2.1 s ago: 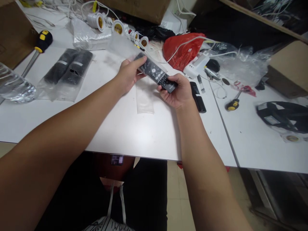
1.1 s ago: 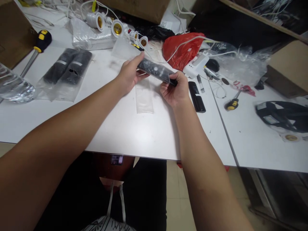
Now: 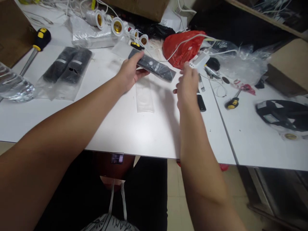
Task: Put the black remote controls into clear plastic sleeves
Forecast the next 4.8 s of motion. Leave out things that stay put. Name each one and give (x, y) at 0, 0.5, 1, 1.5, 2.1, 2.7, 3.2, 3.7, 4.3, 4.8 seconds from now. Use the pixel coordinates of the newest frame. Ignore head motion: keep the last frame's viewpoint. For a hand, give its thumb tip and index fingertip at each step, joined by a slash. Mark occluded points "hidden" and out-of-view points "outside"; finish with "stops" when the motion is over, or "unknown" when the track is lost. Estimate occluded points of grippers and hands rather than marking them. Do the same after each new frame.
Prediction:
black remote control: (153, 65) (154, 67) (154, 69) (154, 69) (154, 69) (154, 69) (153, 69) (153, 64) (158, 67) (149, 58)
clear plastic sleeve: (145, 62) (147, 63) (147, 65) (147, 64) (147, 65) (147, 65) (146, 65) (146, 60) (151, 64) (145, 58)
left hand: (145, 51)/(143, 54) (148, 52)/(145, 58) (148, 53)/(146, 58) (149, 54)/(145, 57) (149, 54)/(146, 58) (148, 54)/(146, 57) (148, 54)/(145, 57) (144, 48)/(144, 53) (144, 47)/(148, 51) (131, 47)/(136, 47)
right hand: (148, 99)/(148, 97) (118, 162)/(123, 150) (116, 162)/(120, 152) (116, 163)/(120, 154) (116, 163)/(120, 152) (116, 163)/(121, 153) (116, 162)/(118, 157) (186, 50)/(163, 67) (186, 65)/(173, 71) (173, 54)/(166, 65)

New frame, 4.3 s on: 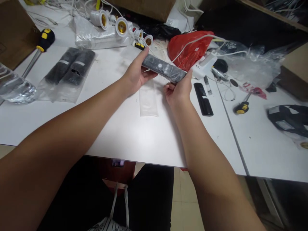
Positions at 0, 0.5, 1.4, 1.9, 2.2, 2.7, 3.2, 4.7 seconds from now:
black remote control: (163, 68) (154, 58) (136, 61) (127, 57) (128, 57) (128, 58) (126, 55) (125, 55)
clear plastic sleeve: (155, 65) (149, 58) (142, 63) (136, 62) (135, 63) (135, 64) (134, 60) (132, 61)
left hand: (148, 47)/(152, 52) (135, 48)/(139, 47) (132, 49)/(136, 37) (125, 46)/(124, 38) (125, 46)/(127, 35) (126, 49)/(127, 39) (122, 43)/(127, 33) (119, 47)/(125, 41)
right hand: (192, 67)/(178, 72) (179, 54)/(171, 67) (153, 68)/(157, 74) (159, 71)/(163, 73) (153, 75)/(159, 76) (160, 74)/(158, 81) (147, 76)/(149, 79) (148, 78)/(150, 82)

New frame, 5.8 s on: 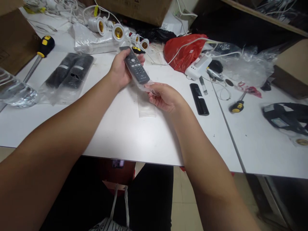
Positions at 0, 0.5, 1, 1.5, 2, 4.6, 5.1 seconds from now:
black remote control: (135, 66) (132, 66) (88, 57) (90, 65) (92, 72) stops
clear plastic sleeve: (137, 71) (135, 71) (84, 66) (87, 75) (90, 83) (90, 79) (90, 79)
left hand: (130, 48)/(139, 49) (132, 54)/(142, 49) (103, 58)/(105, 64) unknown
right hand: (146, 87)/(147, 85) (142, 85)/(145, 86) (154, 75)/(153, 81) (153, 77)/(154, 81) (153, 78)/(152, 81) (156, 75)/(152, 77) (157, 73)/(154, 77)

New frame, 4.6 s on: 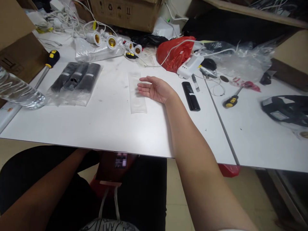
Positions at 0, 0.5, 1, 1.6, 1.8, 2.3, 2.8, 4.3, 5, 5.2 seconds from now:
black remote control: (191, 96) (191, 96) (185, 93) (178, 90) (180, 83) (177, 80) (177, 80) hidden (167, 88) (167, 89)
clear plastic sleeve: (137, 92) (137, 92) (137, 92) (137, 92) (136, 92) (134, 87) (134, 81) (133, 78) stops
right hand: (145, 76)/(143, 78) (146, 75)/(145, 78) (181, 74)/(186, 70) (174, 93)/(182, 91) (173, 89)/(181, 83) (172, 87)/(177, 82) (171, 86)/(177, 82) unknown

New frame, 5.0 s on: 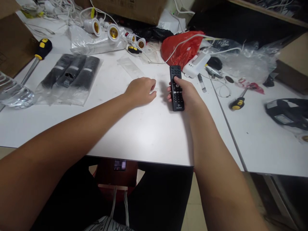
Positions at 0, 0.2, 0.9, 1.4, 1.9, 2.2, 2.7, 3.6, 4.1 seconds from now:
black remote control: (177, 88) (177, 89) (171, 109) (173, 105) (174, 104) (174, 103) (174, 102) (173, 97) (173, 97)
clear plastic sleeve: (136, 74) (136, 74) (136, 74) (138, 71) (140, 73) (141, 72) (145, 73) stops
left hand: (153, 92)/(154, 92) (152, 92)/(154, 92) (152, 90)/(154, 91) (151, 89)/(155, 89) (152, 87)/(157, 88) (153, 87)/(157, 88) (155, 87)/(159, 87) (158, 73)/(157, 79) (158, 79)/(157, 77)
right hand: (172, 76)/(173, 84) (172, 77)/(171, 84) (159, 99)/(156, 97) (162, 95)/(157, 89) (163, 95)/(160, 87) (163, 92)/(163, 87) (163, 90)/(168, 87) (164, 85)/(167, 83) (166, 90)/(169, 84)

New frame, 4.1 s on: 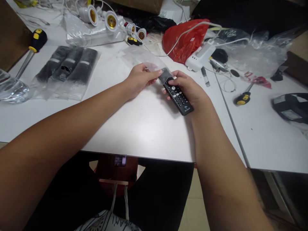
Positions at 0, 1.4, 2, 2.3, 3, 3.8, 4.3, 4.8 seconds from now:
black remote control: (175, 91) (172, 84) (172, 82) (170, 84) (169, 81) (165, 73) (166, 70) (166, 70)
clear plastic sleeve: (147, 65) (152, 66) (154, 66) (150, 67) (148, 66) (145, 61) (148, 65) (153, 65)
left hand: (159, 72)/(158, 70) (161, 73)/(153, 61) (166, 75)/(158, 65) (161, 62)/(156, 65) (158, 58)/(155, 64) (152, 54)/(151, 59) (150, 49)/(150, 58) (152, 56)/(151, 57)
right hand: (168, 84)/(171, 77) (171, 85)/(168, 77) (170, 83)/(168, 74) (168, 85)/(165, 75) (174, 84)/(168, 77) (176, 80)/(171, 74) (178, 67)/(180, 72) (187, 57)/(180, 68)

